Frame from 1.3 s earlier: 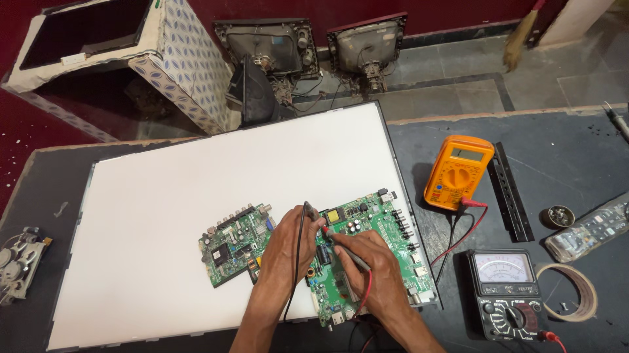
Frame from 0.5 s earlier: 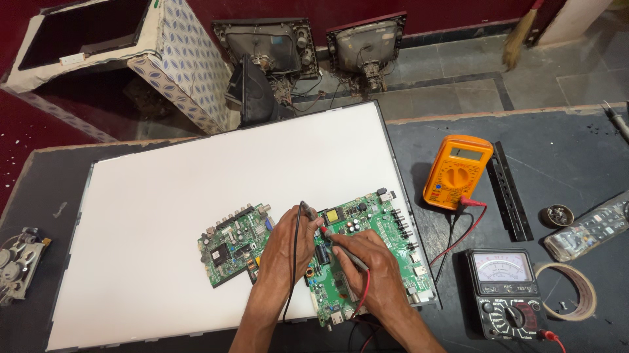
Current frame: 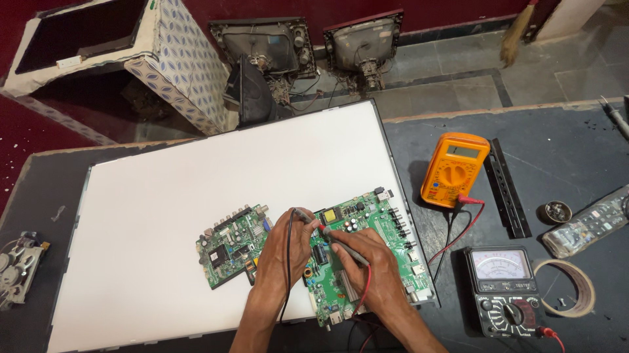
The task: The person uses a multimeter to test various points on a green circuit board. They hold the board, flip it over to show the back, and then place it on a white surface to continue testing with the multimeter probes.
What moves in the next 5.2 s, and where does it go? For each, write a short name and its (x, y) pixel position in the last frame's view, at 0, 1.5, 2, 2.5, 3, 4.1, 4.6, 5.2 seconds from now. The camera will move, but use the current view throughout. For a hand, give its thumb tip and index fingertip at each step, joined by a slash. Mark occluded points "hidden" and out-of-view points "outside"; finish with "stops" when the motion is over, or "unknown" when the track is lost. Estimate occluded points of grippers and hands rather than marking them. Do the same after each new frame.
small green circuit board: (234, 246) (234, 246) (234, 246) (234, 246) (234, 246) (234, 246) (240, 250) (251, 244)
red multimeter probe: (343, 247) (382, 296) outside outside outside outside (348, 342) (367, 344)
black multimeter probe: (303, 216) (294, 318) outside outside outside outside outside outside
left hand: (315, 219)/(310, 222) (286, 315)/(278, 303) outside outside outside outside (241, 284)/(202, 228) (248, 276)/(226, 217)
right hand: (333, 248)/(332, 232) (394, 303)/(391, 289) outside outside outside outside outside/(357, 352) outside/(372, 346)

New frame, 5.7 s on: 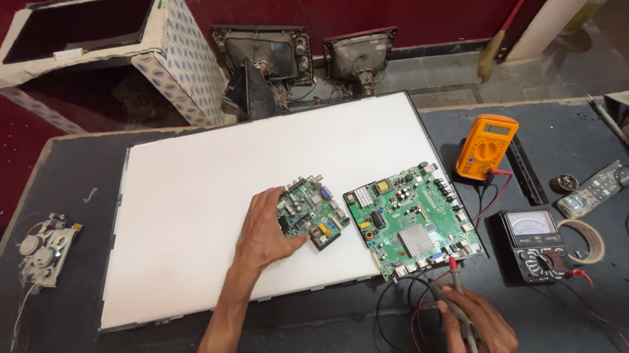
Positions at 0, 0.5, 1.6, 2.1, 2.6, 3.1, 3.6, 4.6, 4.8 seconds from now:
small green circuit board: (307, 212) (383, 220) (397, 161) (395, 165) stops
red multimeter probe: (456, 278) (433, 285) hidden (428, 281) stops
black multimeter probe: (453, 308) (398, 312) hidden hidden hidden hidden hidden hidden hidden
left hand: (305, 236)/(280, 190) (378, 248)/(345, 188) (377, 181)/(380, 172) (361, 184)/(379, 174) stops
right hand: (442, 301)/(448, 290) (449, 329)/(434, 280) (426, 182)/(427, 161) (423, 186)/(423, 168) stops

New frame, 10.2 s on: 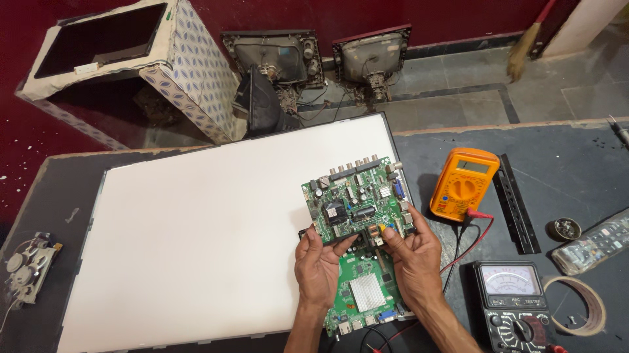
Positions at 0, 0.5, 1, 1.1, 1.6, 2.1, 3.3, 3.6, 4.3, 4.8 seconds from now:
left hand: (309, 229)/(333, 218) (308, 228)/(333, 218) (308, 228)/(333, 219) (309, 229)/(333, 218) (308, 229)/(333, 220) (309, 229)/(334, 220) (309, 229)/(334, 219) (306, 233)/(325, 223) (297, 225)/(320, 213) (305, 219)/(322, 206)
right hand: (387, 229)/(397, 201) (386, 230)/(397, 201) (387, 229)/(397, 201) (387, 230)/(397, 200) (387, 231)/(396, 203) (387, 231)/(398, 203) (387, 230)/(397, 202) (381, 228)/(395, 199) (371, 227)/(384, 201) (371, 222)/(384, 196)

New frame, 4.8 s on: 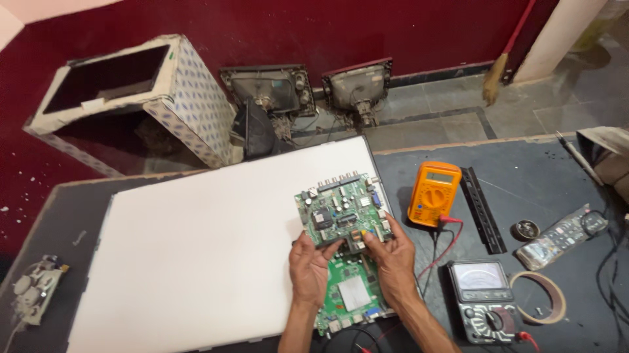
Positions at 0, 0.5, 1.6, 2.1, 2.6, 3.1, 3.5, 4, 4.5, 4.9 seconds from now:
small green circuit board: (341, 213) (344, 212) (366, 242) (380, 249) (388, 250) stops
left hand: (304, 234)/(320, 222) (313, 233)/(327, 220) (309, 243)/(311, 219) (320, 251)/(322, 221) (346, 268)/(333, 226) (345, 268)/(334, 226) (344, 268)/(335, 227) (346, 269)/(335, 227) (355, 278)/(334, 226) (355, 273)/(336, 224)
right hand: (366, 234)/(377, 210) (350, 254)/(381, 207) (401, 266)/(367, 258) (404, 280)/(391, 261) (405, 285)/(395, 265) (404, 286)/(393, 267) stops

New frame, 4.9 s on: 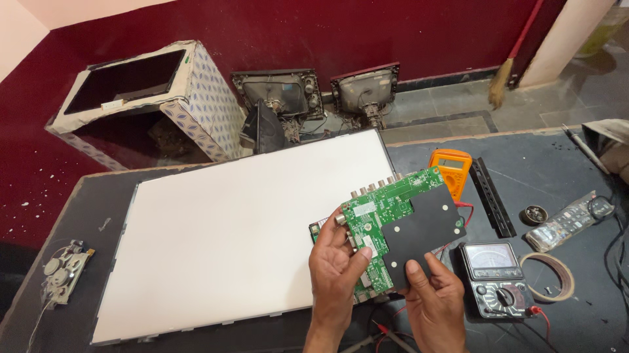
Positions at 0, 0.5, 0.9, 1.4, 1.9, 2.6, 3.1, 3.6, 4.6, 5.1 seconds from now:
left hand: (369, 247)/(349, 204) (359, 236)/(348, 207) (352, 234)/(346, 208) (340, 233)/(345, 209) (345, 236)/(344, 211) stops

